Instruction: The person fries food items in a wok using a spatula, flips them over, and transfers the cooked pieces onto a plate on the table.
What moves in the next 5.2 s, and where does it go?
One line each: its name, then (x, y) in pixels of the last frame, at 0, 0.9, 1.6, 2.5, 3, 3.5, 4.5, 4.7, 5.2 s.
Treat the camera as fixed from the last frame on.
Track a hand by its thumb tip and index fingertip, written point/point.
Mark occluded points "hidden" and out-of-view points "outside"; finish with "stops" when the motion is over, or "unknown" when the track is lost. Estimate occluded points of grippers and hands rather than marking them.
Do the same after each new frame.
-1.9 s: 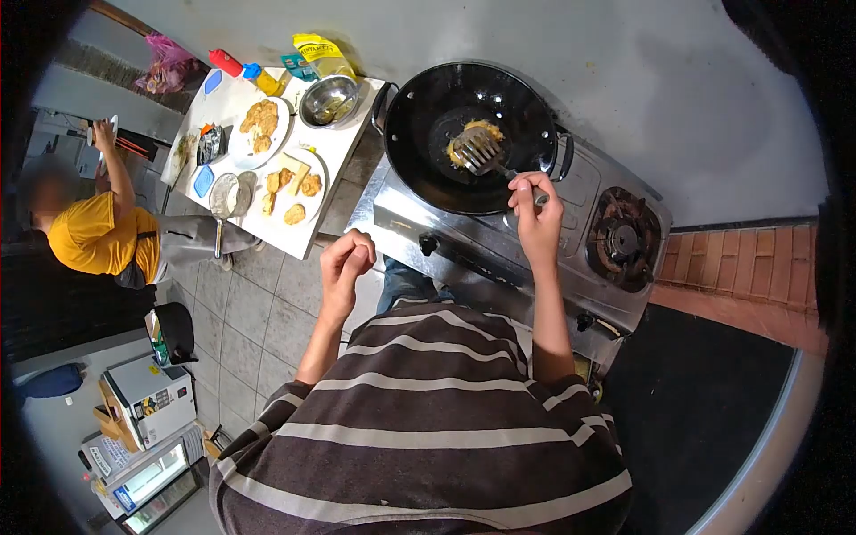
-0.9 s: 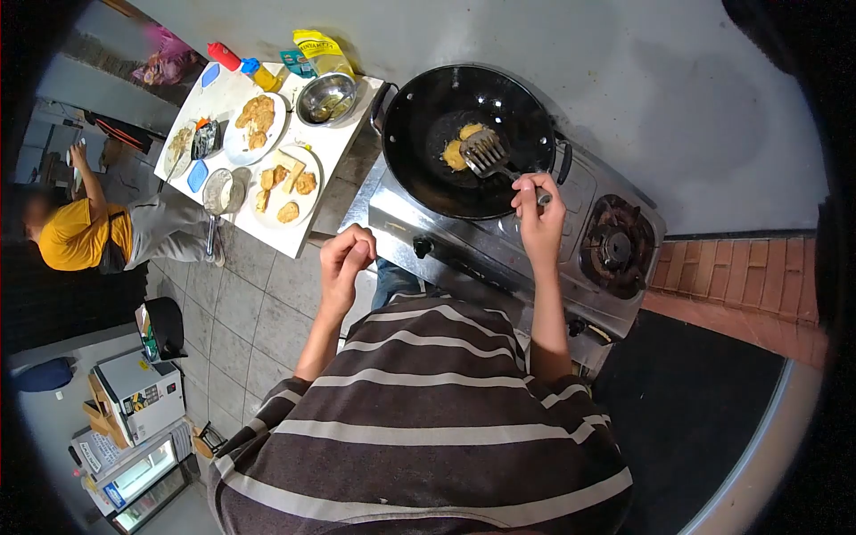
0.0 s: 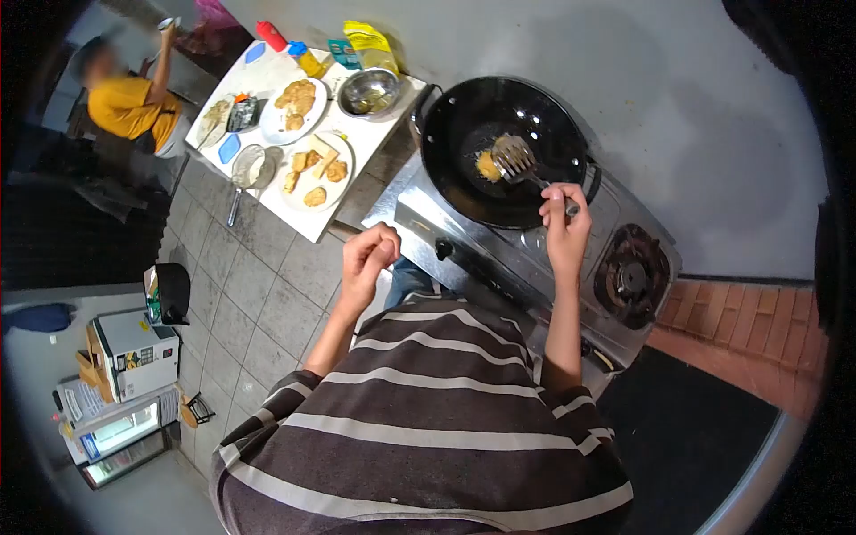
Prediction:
slotted metal spatula: (530, 174) (544, 174) (535, 168) (519, 176) (536, 186) (561, 157) (511, 163) (522, 163) (553, 157)
smaller golden fritter: (487, 166) (487, 166) (487, 166) (487, 166) (487, 166) (487, 166) (455, 145) (472, 152) (489, 159)
larger golden fritter: (507, 147) (507, 147) (507, 147) (507, 147) (507, 147) (507, 147) (480, 152) (496, 155) (510, 152)
left hand: (391, 241)/(395, 256) (395, 240)/(398, 255) (399, 233)/(402, 247) (382, 238)/(387, 254) (380, 239)/(384, 254) (376, 243)/(381, 257) stops
right hand: (555, 191)/(549, 196) (564, 188)/(558, 194) (555, 166)/(551, 176) (554, 139)/(552, 156) (568, 149)/(566, 168) (569, 137)/(576, 147) (549, 152)/(541, 164) (541, 156)/(541, 169) (560, 154)/(567, 162)

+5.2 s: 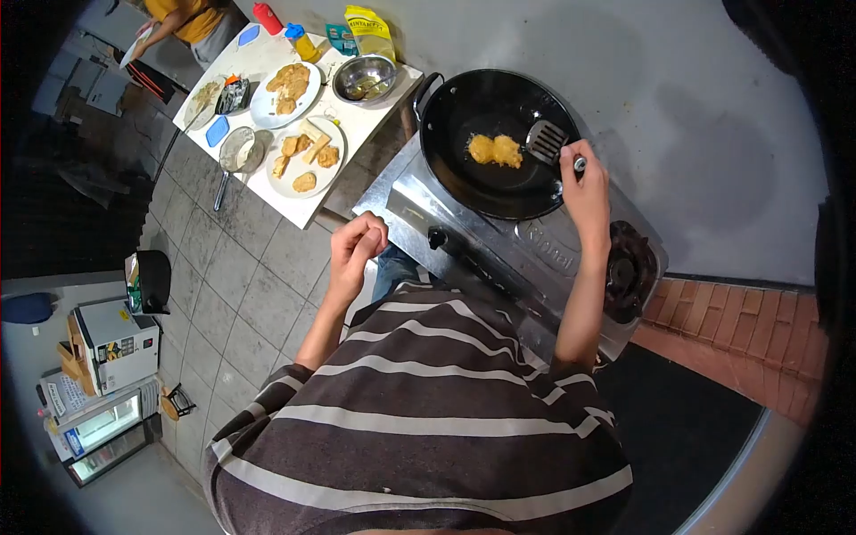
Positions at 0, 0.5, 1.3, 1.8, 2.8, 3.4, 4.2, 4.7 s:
slotted metal spatula: (558, 151) (525, 154) (536, 152) (563, 160) (562, 147) (529, 145) (504, 146) (502, 152)
smaller golden fritter: (481, 148) (481, 148) (481, 148) (481, 148) (481, 148) (481, 148) (465, 130) (459, 119)
larger golden fritter: (507, 151) (507, 151) (507, 151) (507, 151) (507, 151) (501, 130) (490, 123) (487, 119)
right hand: (565, 149)/(571, 157) (547, 164)/(545, 170) (554, 156)/(555, 165) (578, 160)/(582, 169) (584, 135)/(584, 150) (569, 130)/(563, 150) (550, 156)/(540, 162) (535, 173)/(525, 171)

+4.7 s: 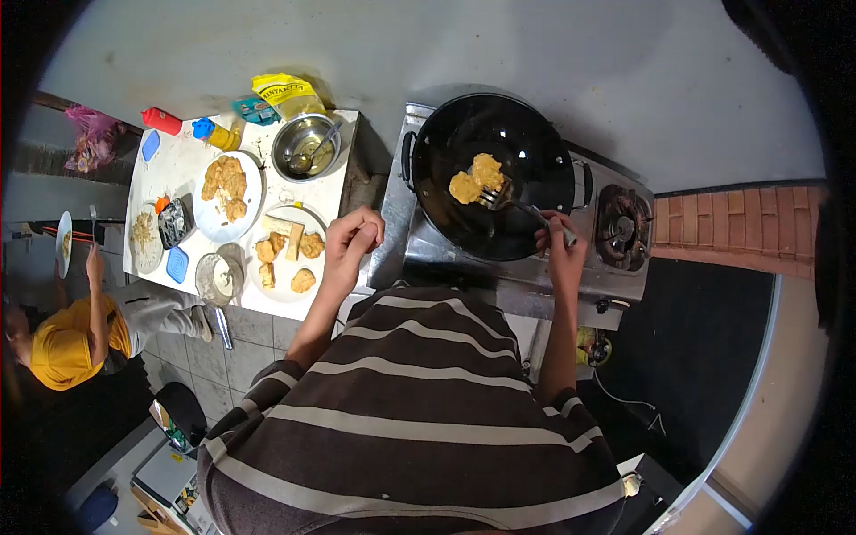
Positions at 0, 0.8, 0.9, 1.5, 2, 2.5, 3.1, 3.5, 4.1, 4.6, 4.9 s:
slotted metal spatula: (516, 203) (539, 182) (545, 183) (534, 189) (520, 187) (550, 184) (567, 164) (537, 162) (563, 159) (538, 162) (523, 180)
smaller golden fritter: (464, 187) (487, 198) (487, 198) (479, 188) (477, 150) (515, 183) (515, 183) (515, 183) (515, 183) (504, 189) (489, 192)
larger golden fritter: (487, 171) (499, 184) (499, 184) (495, 193) (487, 166) (520, 179) (536, 179) (506, 179) (509, 202) (497, 206) (492, 214)
left hand: (375, 225)/(379, 239) (395, 227)/(399, 243) (397, 229)/(401, 245) (410, 238)/(413, 253) (409, 232)/(411, 246) (419, 224)/(421, 239) (416, 239)/(418, 252) (419, 242)/(421, 257) (414, 247)/(414, 259) unknown
right hand: (556, 217)/(543, 214) (562, 212)/(558, 204) (573, 201)/(569, 195) (574, 164)/(564, 174) (560, 189)/(546, 191) (574, 190)/(573, 185) (591, 145)/(586, 147) (558, 149)/(553, 148) (575, 147)/(575, 143) (564, 141)/(560, 146) (565, 173)/(554, 177)

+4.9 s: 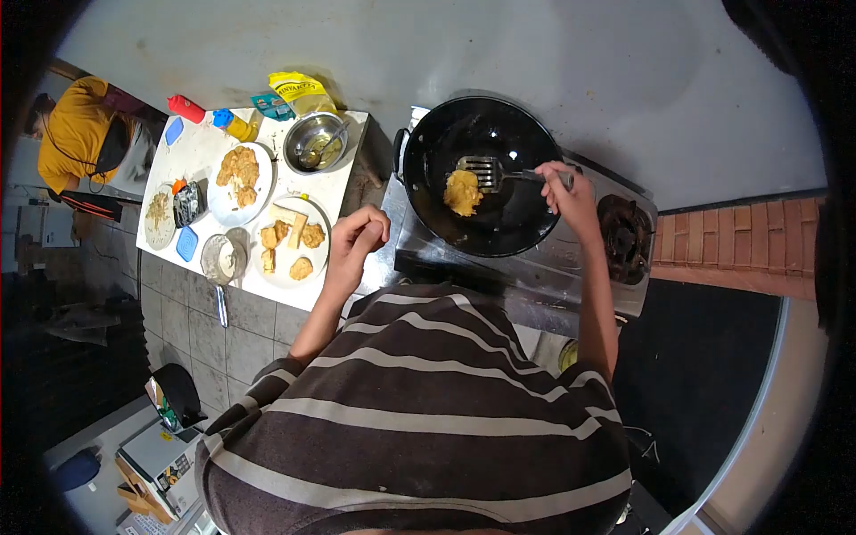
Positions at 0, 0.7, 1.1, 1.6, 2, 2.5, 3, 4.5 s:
slotted metal spatula: (506, 175) (511, 208) (514, 216) (517, 197) (529, 203) (545, 184) (526, 173) (516, 208)
smaller golden fritter: (464, 181) (481, 194) (487, 196) (486, 186) (488, 188) (488, 188) (484, 178) (492, 210)
larger golden fritter: (461, 198) (485, 212) (489, 208) (489, 208) (489, 208) (489, 208) (489, 208) (482, 199)
right hand: (547, 169)/(538, 174) (544, 258)/(539, 252) (537, 272)/(533, 265) (536, 255)/(534, 246) (550, 260)/(550, 251) (574, 165)/(578, 170) (566, 168)/(559, 172) (538, 263)/(536, 254)

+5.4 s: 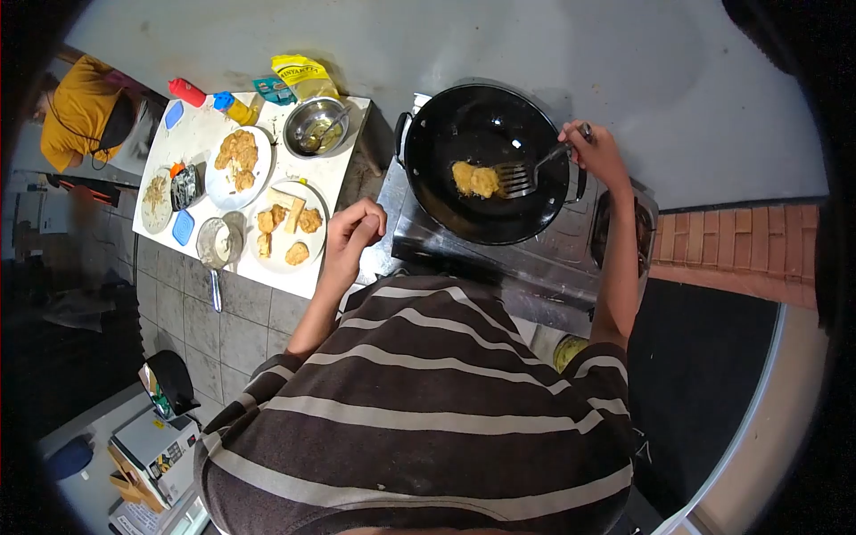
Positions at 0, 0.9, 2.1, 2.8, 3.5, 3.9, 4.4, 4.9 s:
slotted metal spatula: (538, 166) (504, 158) (511, 212) (521, 227) (525, 230) (527, 229) (535, 232) (534, 237)
smaller golden fritter: (486, 181) (469, 157) (478, 226) (497, 237) (505, 236) (511, 238) (521, 243) (520, 249)
larger golden fritter: (464, 177) (455, 136) (466, 206) (486, 220) (495, 222) (501, 226) (515, 233) (515, 238)
left hand: (376, 216)/(380, 231) (368, 231)/(372, 245) (406, 304)/(412, 315) (451, 286)/(436, 294) (455, 283)/(443, 274) (450, 288)/(434, 293) (442, 276)/(439, 287) (443, 277)/(446, 290)
right hand: (568, 126)/(567, 142) (559, 159)/(547, 159) (560, 220)/(549, 219) (560, 250)/(549, 244) (560, 263)/(551, 255) (562, 265)/(555, 259) (566, 269)/(560, 263) (559, 274)/(559, 267)

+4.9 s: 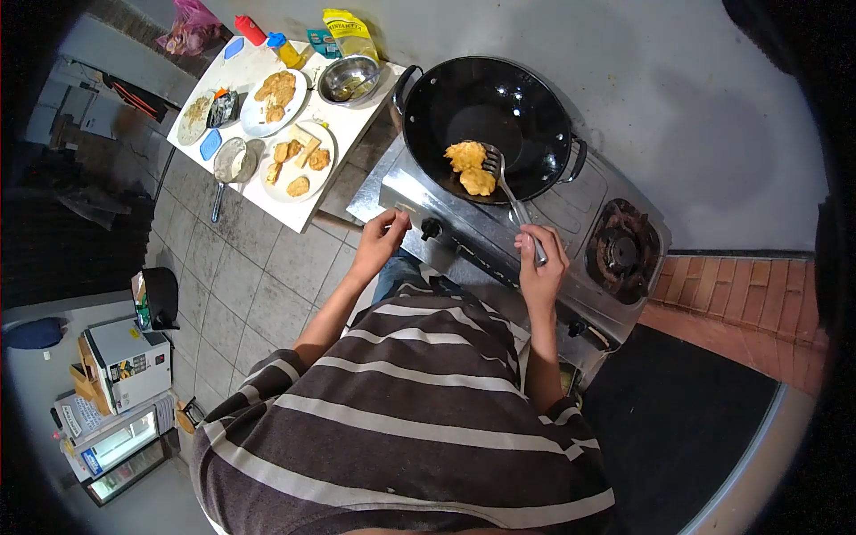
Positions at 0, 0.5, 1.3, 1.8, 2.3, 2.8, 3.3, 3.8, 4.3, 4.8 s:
left hand: (407, 214)/(408, 231) (409, 214)/(410, 231) (415, 221)/(407, 226) (461, 218)/(454, 209) (464, 202)/(463, 190) (461, 179)/(460, 166) (469, 201)/(470, 184) (467, 170)/(469, 158) (385, 209)/(384, 210) (359, 234)/(375, 224)
right hand: (527, 238)/(528, 229) (544, 234)/(536, 229) (551, 229)/(543, 227) (544, 223)/(536, 222) (551, 220)/(540, 221) (559, 214)/(546, 215) (560, 216)/(547, 217) (569, 208)/(555, 209) (567, 198)/(554, 199) (562, 201)/(550, 203)

